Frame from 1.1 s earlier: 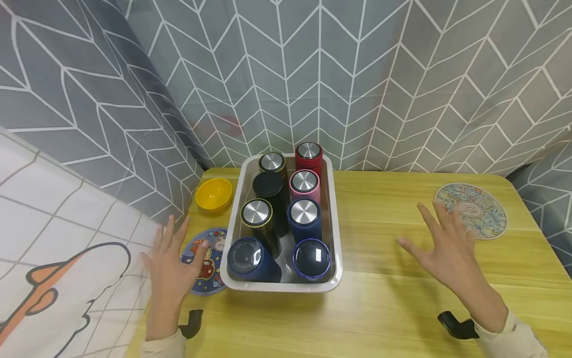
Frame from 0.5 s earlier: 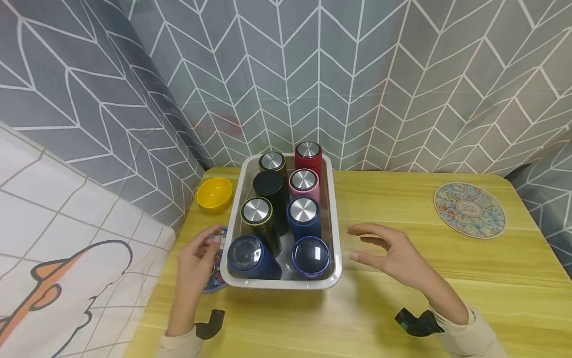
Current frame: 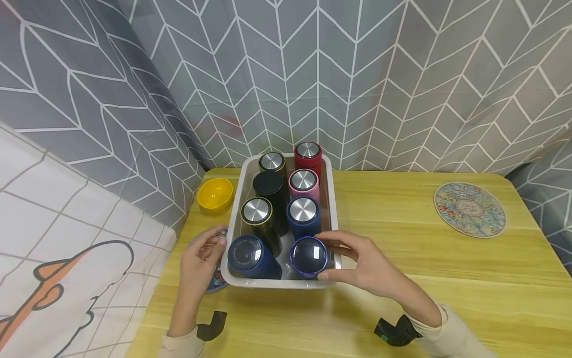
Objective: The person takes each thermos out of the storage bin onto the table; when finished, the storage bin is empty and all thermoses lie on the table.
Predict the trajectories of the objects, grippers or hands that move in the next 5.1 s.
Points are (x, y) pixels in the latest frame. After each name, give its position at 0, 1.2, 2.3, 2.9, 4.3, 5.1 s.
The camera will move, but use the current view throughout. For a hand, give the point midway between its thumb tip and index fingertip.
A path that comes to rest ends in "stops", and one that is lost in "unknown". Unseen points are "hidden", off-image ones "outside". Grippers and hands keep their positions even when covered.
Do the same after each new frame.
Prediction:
glossy blue thermos with black lid: (307, 259) (302, 258) (305, 259) (312, 255) (362, 229) (410, 216)
right hand: (315, 259) (296, 261) (298, 262) (308, 256) (391, 220) (437, 205)

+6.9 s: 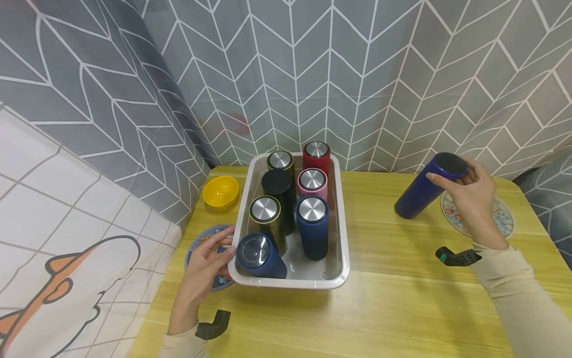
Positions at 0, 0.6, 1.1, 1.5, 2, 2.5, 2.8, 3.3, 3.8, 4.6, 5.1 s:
right hand: (444, 166) (440, 163) (439, 161) (444, 159) (418, 163) (362, 196) (339, 208) (318, 213) (305, 216) (310, 217) (316, 214)

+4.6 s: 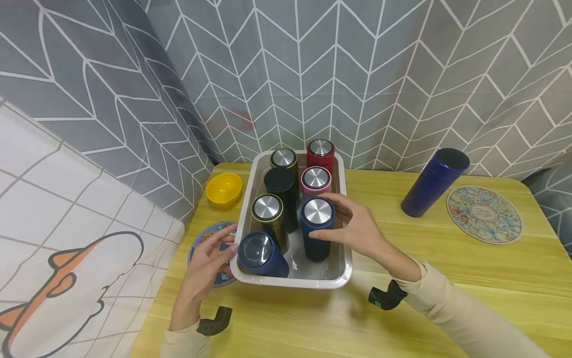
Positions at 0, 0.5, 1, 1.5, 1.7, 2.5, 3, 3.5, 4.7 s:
navy thermos with silver lid: (317, 228) (321, 226) (330, 223) (369, 211) (383, 209) (412, 197) (398, 198) (396, 195) (399, 184)
right hand: (313, 216) (319, 214) (334, 213) (385, 199) (399, 197) (432, 179) (413, 173) (404, 170) (408, 164)

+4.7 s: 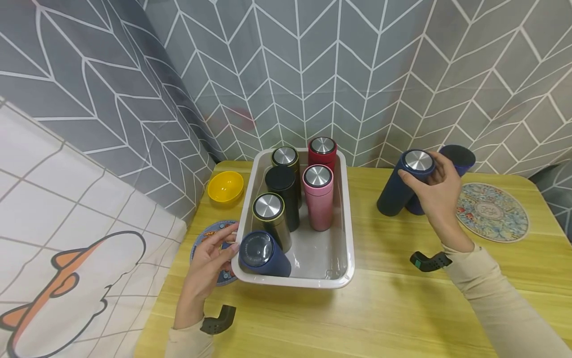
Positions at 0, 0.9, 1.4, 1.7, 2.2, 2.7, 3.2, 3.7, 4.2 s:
right hand: (412, 162) (412, 159) (411, 160) (412, 160) (407, 159) (376, 166) (337, 170) (320, 171) (317, 175)

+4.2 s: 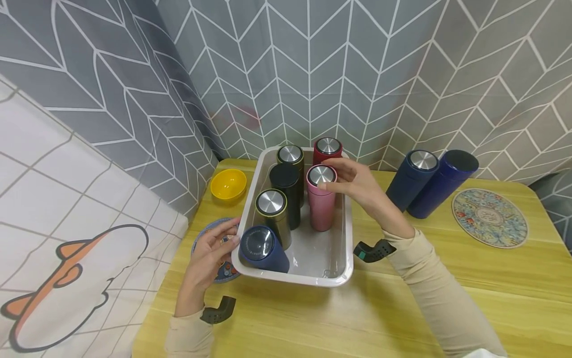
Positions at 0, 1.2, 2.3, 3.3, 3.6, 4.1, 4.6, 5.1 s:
pink thermos: (322, 198) (321, 200) (334, 188) (387, 168) (399, 165) (385, 173) (369, 183) (367, 185)
right hand: (322, 175) (315, 184) (338, 169) (402, 143) (414, 139) (393, 149) (369, 161) (367, 164)

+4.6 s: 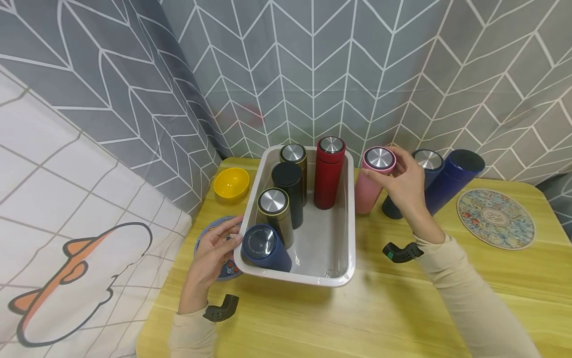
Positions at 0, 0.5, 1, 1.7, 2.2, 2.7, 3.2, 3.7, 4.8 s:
right hand: (373, 160) (371, 163) (372, 161) (373, 147) (343, 136) (327, 138) (319, 146) (319, 148) (318, 151)

